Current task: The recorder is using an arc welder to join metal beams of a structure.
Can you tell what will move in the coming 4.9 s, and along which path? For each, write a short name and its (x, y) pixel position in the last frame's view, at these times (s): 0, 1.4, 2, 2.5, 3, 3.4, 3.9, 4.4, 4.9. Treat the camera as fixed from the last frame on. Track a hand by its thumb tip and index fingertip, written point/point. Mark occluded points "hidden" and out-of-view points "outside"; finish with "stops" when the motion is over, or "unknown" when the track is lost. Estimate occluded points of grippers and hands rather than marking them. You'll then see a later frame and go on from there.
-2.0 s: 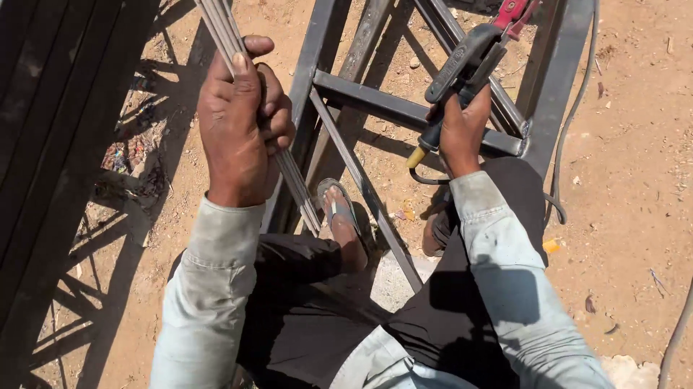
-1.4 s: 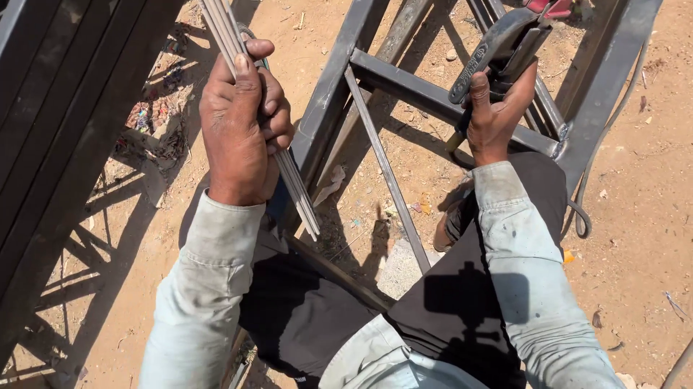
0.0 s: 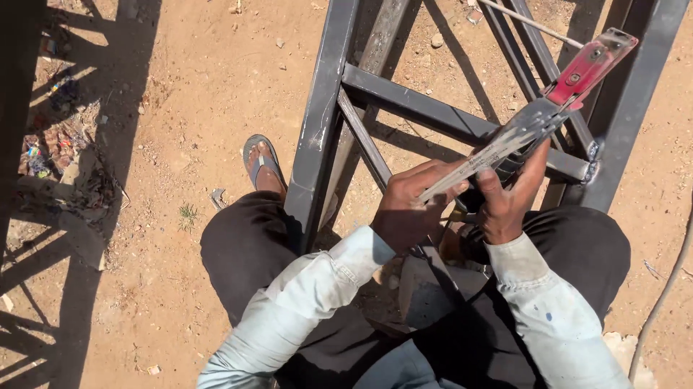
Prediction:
bundle of grey welding rods: (476, 162) (308, 114) (396, 185) (218, 152) (231, 177) (219, 152) (416, 203) (425, 187) (268, 152)
red and black electrode holder: (536, 124) outside (468, 157) (489, 151) (506, 159) (486, 168) (452, 189) (430, 162) (468, 135)
left hand: (463, 193)/(468, 168) (320, 108)/(333, 102) (412, 198)/(416, 192) (266, 131)/(277, 156) (288, 150)/(299, 162) (279, 150)/(292, 164) (382, 222)/(389, 206) (378, 213)/(388, 174) (306, 171)/(323, 155)
right hand: (489, 173)/(525, 121) outside (436, 187)/(447, 165) (459, 178)/(465, 159) (517, 175)/(467, 157) (507, 188)/(467, 179) (471, 197)/(448, 190) (433, 174)/(427, 166) (447, 175)/(481, 132)

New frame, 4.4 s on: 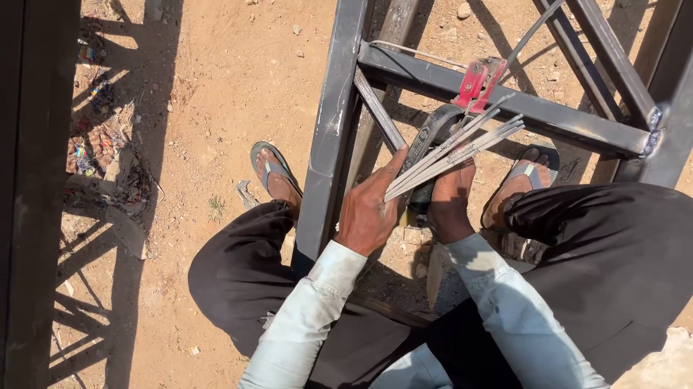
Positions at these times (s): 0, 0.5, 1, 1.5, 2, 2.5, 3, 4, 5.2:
bundle of grey welding rods: (444, 159) (272, 123) (381, 154) (342, 149) (340, 148) (339, 150) (339, 152) (337, 146) (334, 144)
red and black electrode holder: (452, 132) (492, 93) (455, 125) (439, 136) (435, 125) (428, 124) (431, 125) (433, 119) (431, 119)
left hand: (393, 188)/(402, 145) (311, 143)/(331, 126) (390, 185)/(398, 162) (376, 170)/(393, 156) (378, 160)/(392, 147) (372, 160)/(383, 148) (375, 164)/(386, 157) (373, 158)/(385, 155) (373, 157)/(385, 156)
right hand: (454, 145)/(448, 137) (466, 142)/(508, 89) (475, 133)/(437, 144) (453, 152)/(411, 161) (450, 137)/(410, 157) (444, 134)/(407, 155) (451, 136)/(410, 157) stops

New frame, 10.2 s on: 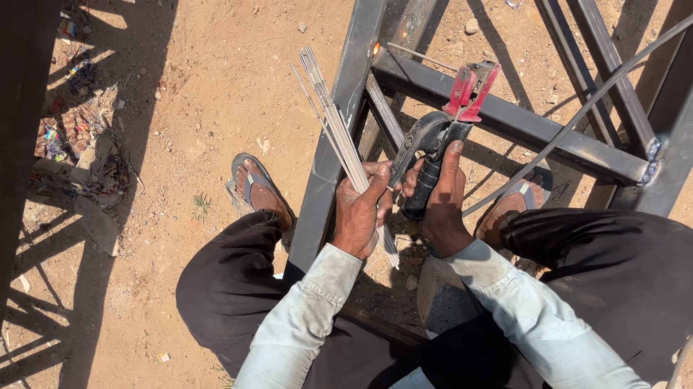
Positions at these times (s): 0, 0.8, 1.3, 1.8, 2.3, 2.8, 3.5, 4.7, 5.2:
right hand: (471, 149)/(420, 170) (460, 144)/(415, 168) (459, 143)/(414, 168) (464, 146)/(416, 168) (460, 144)/(413, 169) (459, 144)/(413, 169) (466, 146)/(418, 167) (464, 146)/(416, 167) (456, 143)/(412, 168)

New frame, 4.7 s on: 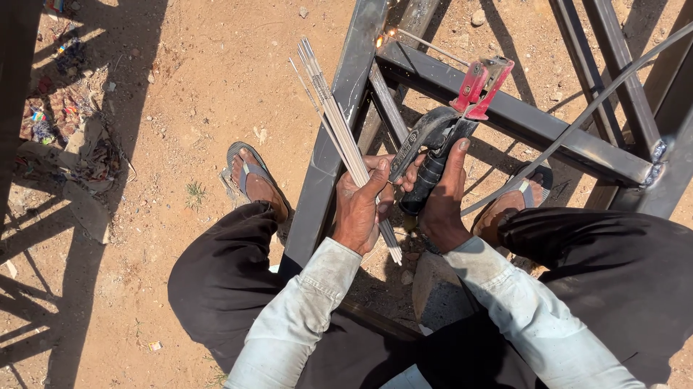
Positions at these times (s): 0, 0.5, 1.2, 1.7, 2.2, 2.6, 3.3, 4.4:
red and black electrode holder: (449, 130) (437, 126) (437, 124) (437, 123) (440, 123) (437, 121) (434, 120) (430, 119)
right hand: (469, 143)/(418, 163) (461, 139)/(414, 163) (461, 137)/(413, 163) (460, 136)/(413, 162) (459, 137)/(413, 161) (462, 136)/(414, 160) (457, 135)/(411, 159) (453, 132)/(409, 158)

